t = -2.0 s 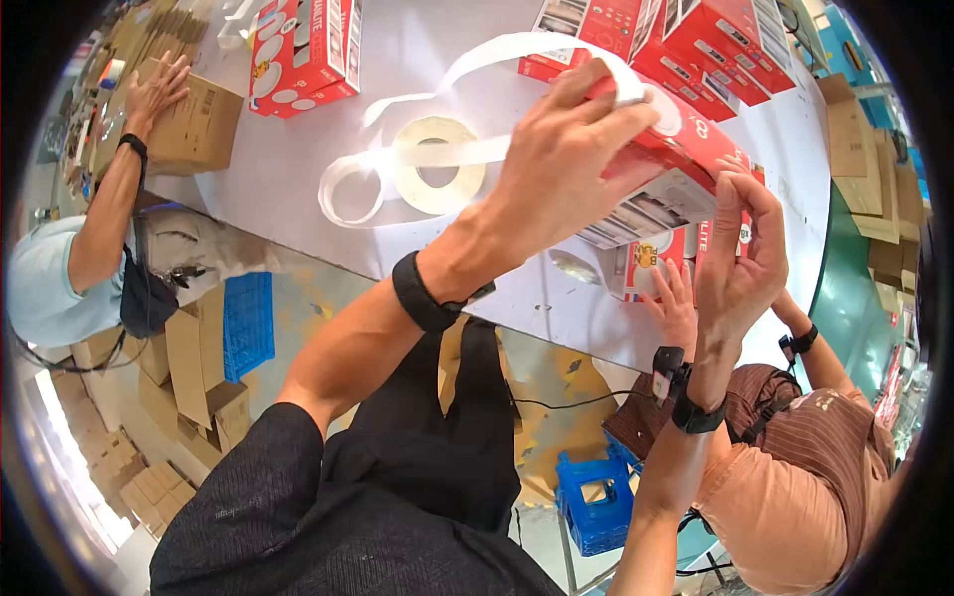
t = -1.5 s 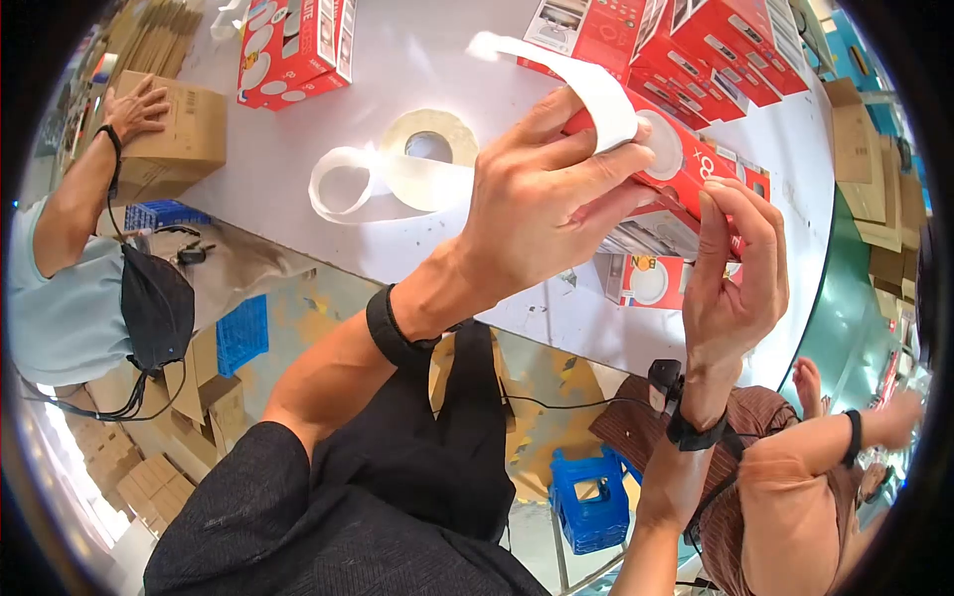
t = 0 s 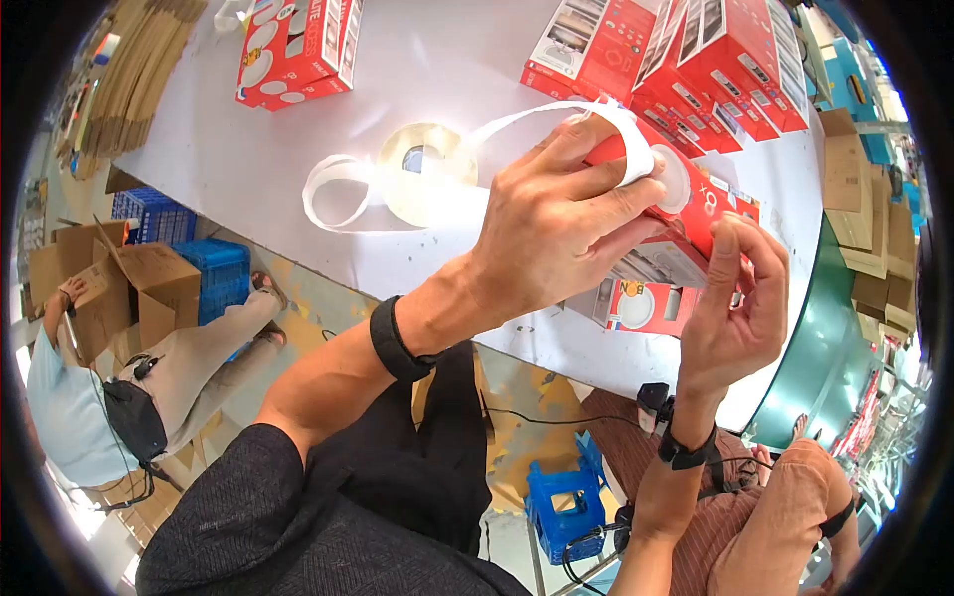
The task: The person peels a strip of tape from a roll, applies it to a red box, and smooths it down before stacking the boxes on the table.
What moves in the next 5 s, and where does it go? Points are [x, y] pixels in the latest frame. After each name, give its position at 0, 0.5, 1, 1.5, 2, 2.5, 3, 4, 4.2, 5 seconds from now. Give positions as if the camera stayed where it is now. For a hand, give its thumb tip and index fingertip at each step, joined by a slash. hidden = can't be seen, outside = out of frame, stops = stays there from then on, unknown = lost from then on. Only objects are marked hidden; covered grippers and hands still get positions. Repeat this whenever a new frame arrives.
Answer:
red Xanlite box: [665, 201] [669, 182] [684, 183] [684, 172] [683, 168] [694, 175] [685, 190] [682, 263] [679, 268] outside
tape roll with white backing strip: [425, 170] [430, 161] [434, 158] [431, 151] [429, 148] [437, 147] [443, 148] [432, 178] [444, 181] [367, 160]
left hand: [644, 227]/[655, 190] [639, 220]/[662, 179] [643, 224]/[661, 180] [640, 223]/[657, 176] [651, 226]/[662, 172] [663, 230]/[669, 167] [641, 219]/[664, 181] [620, 275]/[640, 240] [605, 284]/[628, 249] [112, 241]/[111, 230]
right hand: [711, 232]/[723, 225] [674, 240]/[687, 232] [713, 227]/[727, 216] [697, 226]/[711, 219] [667, 246]/[680, 224] [708, 229]/[721, 204] [675, 210]/[696, 171] [718, 243]/[712, 203] [703, 349]/[743, 248] [286, 49]/[268, 23]

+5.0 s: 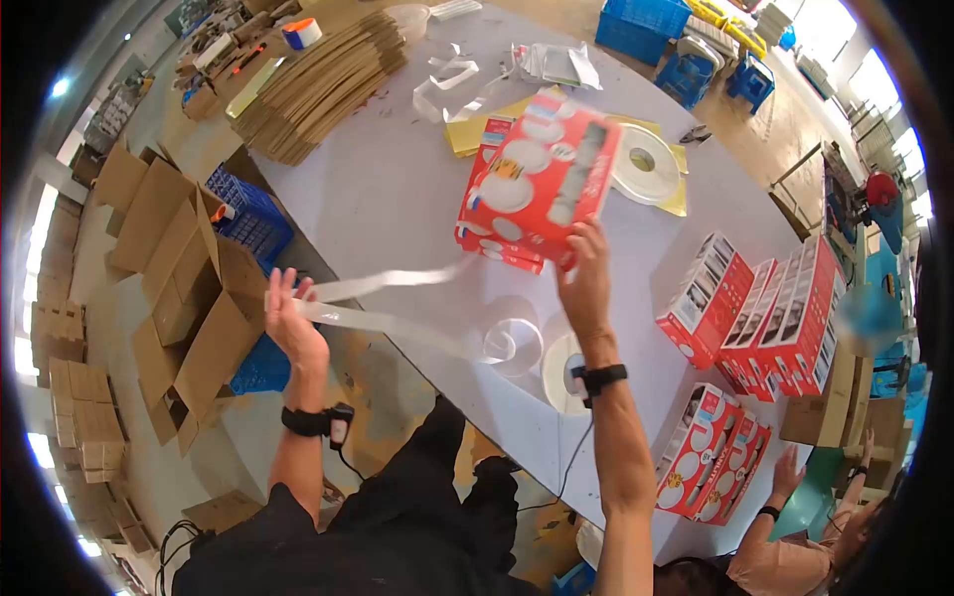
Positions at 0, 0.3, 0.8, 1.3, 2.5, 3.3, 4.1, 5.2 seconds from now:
red Xanlite box: [705, 298] [705, 298] [705, 298] [668, 333] [716, 426] stops
tape roll with white backing strip: [574, 372] [583, 362] [588, 368] [589, 378] [622, 410] [655, 450] [661, 512] [659, 487]
left hand: [287, 287]/[282, 268] [422, 218]/[434, 218] [439, 314]/[449, 317] [577, 419]/[577, 405] [702, 428]/[740, 409] [595, 578]/[637, 585] outside [609, 584]/[626, 581]
right hand: [559, 259]/[566, 236] [563, 235]/[570, 228] [672, 332]/[704, 317] [658, 375]/[680, 374] [701, 461]/[763, 455] [680, 525]/[630, 523] [725, 539]/[699, 538] [614, 579]/[645, 578]

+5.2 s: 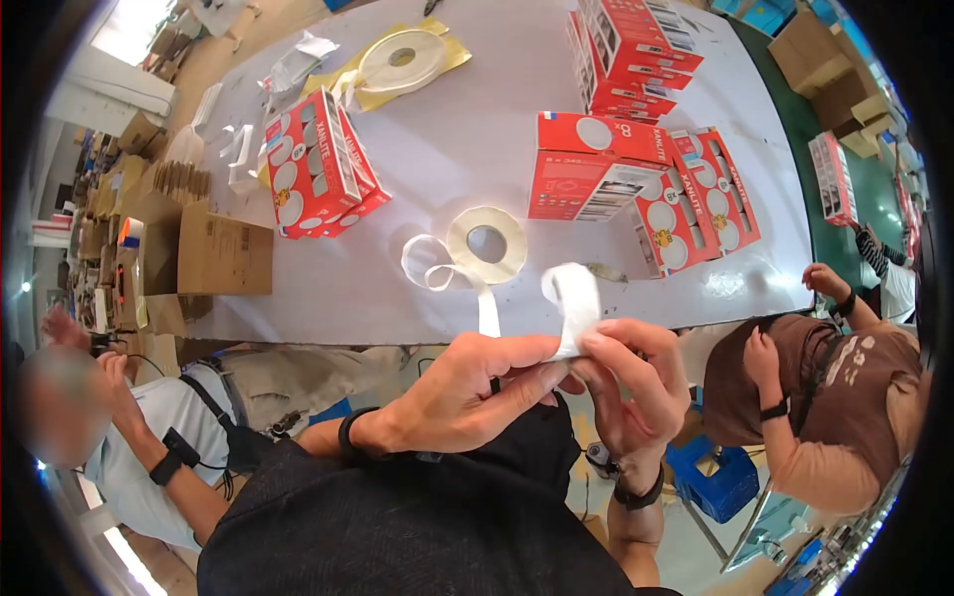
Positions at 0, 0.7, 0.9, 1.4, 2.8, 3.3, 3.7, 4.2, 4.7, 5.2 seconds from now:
red Xanlite box: [596, 167] [596, 167] [596, 167] [596, 167] [602, 145] [603, 146] [605, 145] [604, 144] [448, 127] [393, 149]
tape roll with white backing strip: [486, 244] [503, 245] [507, 243] [510, 238] [500, 207] [496, 209] [495, 203] [471, 223] [481, 244] [422, 196]
left hand: [555, 373]/[584, 358] [567, 359]/[570, 358] [569, 352]/[575, 351] [576, 347]/[605, 309] [594, 165]/[584, 130] [589, 162]/[582, 130] [593, 159]/[581, 126] [582, 162]/[573, 125] [644, 423]/[647, 415] [495, 270]/[549, 219]
right hand: [569, 366]/[591, 339] [599, 346]/[603, 327] [603, 334]/[609, 319] [640, 293]/[626, 296] [622, 139]/[620, 130] [611, 161]/[611, 150] [613, 167]/[611, 150] [600, 159]/[596, 109] [464, 159]/[432, 117] [480, 132]/[463, 173]

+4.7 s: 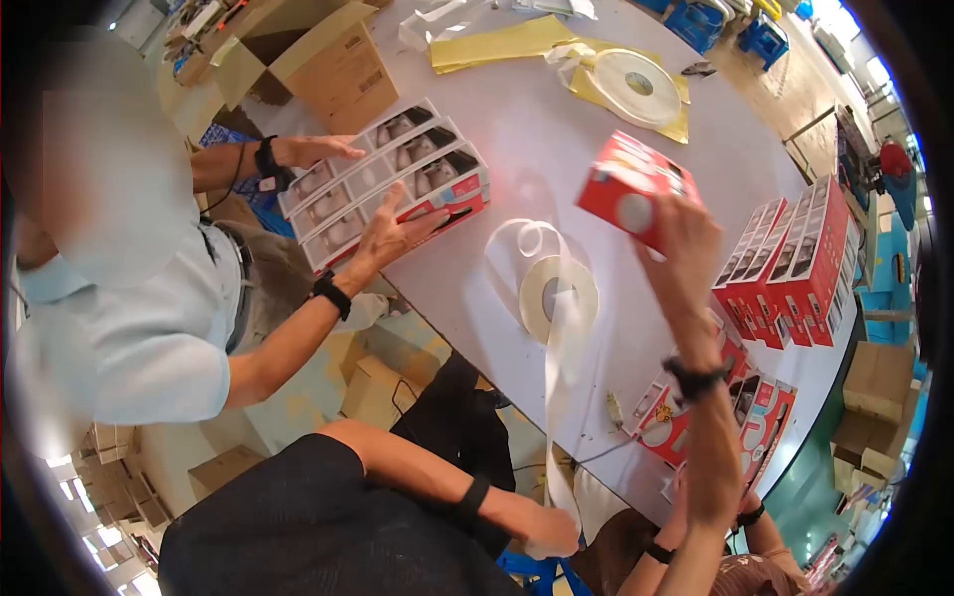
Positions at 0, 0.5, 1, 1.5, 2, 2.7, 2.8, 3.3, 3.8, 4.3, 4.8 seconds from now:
red Xanlite box: [638, 191] [566, 146] stops
tape roll with white backing strip: [559, 299] [600, 257] [695, 442] outside outside outside outside [688, 586] [689, 590] [692, 575] [665, 526]
left hand: [538, 550]/[545, 545] [606, 405]/[680, 409] [647, 565]/[744, 538] outside outside outside outside outside outside outside outside
right hand: [636, 242]/[659, 189] [697, 267]/[640, 268] [694, 583]/[689, 575] outside outside outside outside outside outside outside outside

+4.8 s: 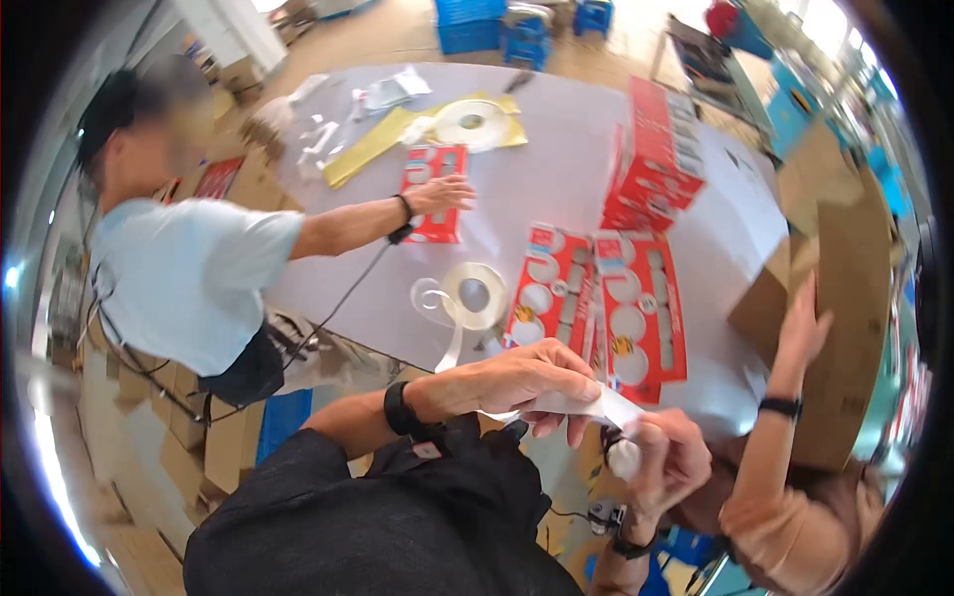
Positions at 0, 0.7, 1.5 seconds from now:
red Xanlite box: [550, 291] [550, 291] [545, 269]
tape roll with white backing strip: [473, 295] [450, 256] [467, 274]
piece of white backing paper: [623, 450] [474, 170] [474, 170]
left hand: [592, 383]/[585, 413] [454, 300]/[456, 321] [506, 302]/[513, 310]
right hand: [645, 424]/[643, 421] [528, 131]/[529, 140] [555, 318]/[571, 323]

